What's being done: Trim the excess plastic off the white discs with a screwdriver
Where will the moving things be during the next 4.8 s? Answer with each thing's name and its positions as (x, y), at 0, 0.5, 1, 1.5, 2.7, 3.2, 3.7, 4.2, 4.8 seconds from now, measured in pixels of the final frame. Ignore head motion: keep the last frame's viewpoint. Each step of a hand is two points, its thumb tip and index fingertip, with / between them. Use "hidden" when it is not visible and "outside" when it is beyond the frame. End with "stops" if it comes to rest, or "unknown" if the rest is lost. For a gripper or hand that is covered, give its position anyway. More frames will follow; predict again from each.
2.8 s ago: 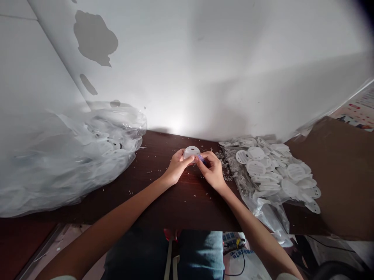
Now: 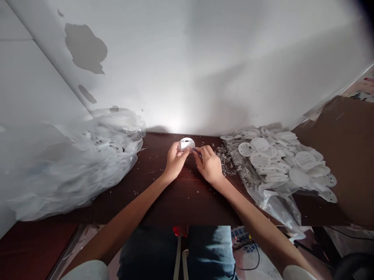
white plastic disc: (187, 144) (151, 128) (132, 137) (111, 147) stops
white plastic disc: hidden hidden hidden hidden (187, 145) (190, 142) (192, 142) (196, 149) (198, 147)
purple-handled screwdriver: (196, 151) (212, 144) hidden hidden (212, 148) (220, 147) (217, 150) (215, 147) (213, 146)
left hand: (191, 147)/(187, 146) (159, 134)/(152, 125) (110, 146)/(105, 144) (252, 143)/(276, 134) (182, 143)/(193, 144) (186, 138)/(193, 144) (187, 140)/(190, 144) (192, 146)/(189, 151) (195, 150)/(190, 152)
right hand: (197, 152)/(196, 150) (212, 146)/(211, 147) (233, 133)/(230, 135) unknown

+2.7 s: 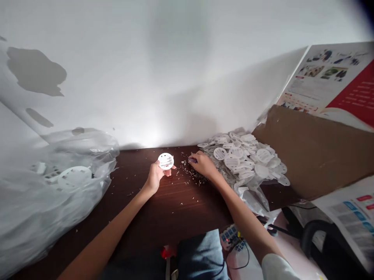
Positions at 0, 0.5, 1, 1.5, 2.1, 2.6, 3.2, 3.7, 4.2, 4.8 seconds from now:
white plastic disc: (166, 161) (169, 157) (171, 157) (176, 163) (177, 161) (178, 159) (179, 161) (177, 162) (177, 162) (181, 163)
purple-handled screwdriver: (192, 159) (198, 157) (196, 160) (194, 158) (191, 158) (191, 157) (190, 160) (189, 167) (190, 164) (191, 161)
left hand: (160, 160)/(172, 159) (164, 154)/(173, 158) (166, 156)/(170, 159) (171, 161)/(169, 166) (174, 164)/(170, 166) (177, 167)/(172, 169) (178, 169)/(172, 171) (174, 166)/(171, 170) (176, 168)/(171, 171) (181, 170)/(178, 165)
right hand: (191, 161)/(189, 160) (198, 158)/(194, 159) (195, 162)/(194, 163) (192, 159)/(191, 158) (184, 160)/(186, 159) stops

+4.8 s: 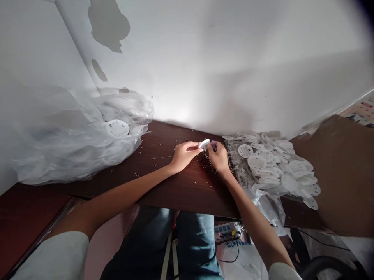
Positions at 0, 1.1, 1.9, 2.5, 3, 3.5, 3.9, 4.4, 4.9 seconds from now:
white plastic disc: (204, 144) (203, 143) (201, 141) (202, 143) (202, 144) (204, 144) (202, 143) (213, 138) (199, 143)
left hand: (204, 150)/(201, 145) (202, 148)/(201, 143) (199, 142)/(197, 141) (202, 146)/(197, 145) (201, 148)/(198, 147) (199, 147)/(198, 153) (197, 145)/(196, 152) (191, 140)/(185, 149) (202, 147)/(204, 142)
right hand: (209, 144)/(210, 147) (209, 145)/(211, 147) (209, 142)/(209, 145) (207, 144)/(211, 145) (208, 144)/(211, 145) (207, 143)/(210, 147) (205, 144)/(207, 148) (217, 140)/(219, 142) (204, 143)/(204, 147)

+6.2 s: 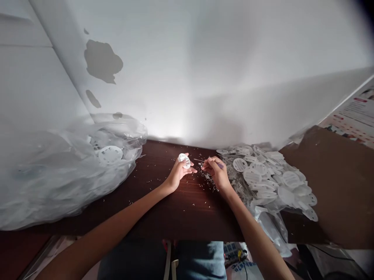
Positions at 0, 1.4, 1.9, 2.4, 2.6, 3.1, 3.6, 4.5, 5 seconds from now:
purple-handled screwdriver: (215, 163) (209, 170) (213, 168) (211, 168) (211, 169) (210, 169) stops
left hand: (187, 159)/(188, 154) (184, 158)/(191, 159) (187, 159)/(193, 160) (187, 160)/(193, 161) (187, 160)/(193, 161) (186, 159)/(193, 161) (184, 158)/(192, 160) stops
right hand: (210, 158)/(207, 162) (201, 164)/(197, 169) (207, 163)/(202, 167) (204, 164)/(200, 168) (204, 164)/(200, 168) (204, 165)/(199, 168) (202, 164)/(198, 168) (198, 165)/(194, 168) (200, 163)/(195, 166)

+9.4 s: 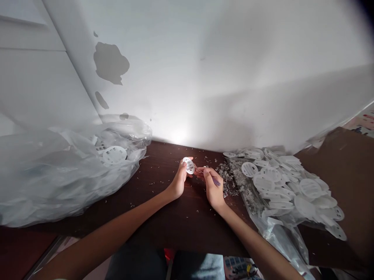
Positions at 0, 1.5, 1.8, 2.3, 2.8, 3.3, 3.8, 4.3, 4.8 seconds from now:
white plastic disc: (188, 166) (200, 166) (199, 168) (197, 168) (197, 170) (192, 165) stops
purple-handled screwdriver: (213, 179) (218, 172) (216, 177) (211, 180) (211, 179) (206, 171) (206, 174) (202, 173) (202, 172)
left hand: (185, 161)/(192, 159) (202, 169)/(201, 164) (203, 173)/(200, 165) (201, 173)/(197, 163) (203, 173)/(197, 165) (194, 165)/(193, 160) (198, 168)/(193, 157) (198, 168)/(192, 158) (198, 169)/(194, 160)
right hand: (205, 169)/(198, 171) (209, 166)/(205, 170) (205, 172)/(205, 164) (203, 174)/(203, 166) (204, 174)/(202, 166) (201, 174)/(202, 166) (202, 173)/(200, 172) stops

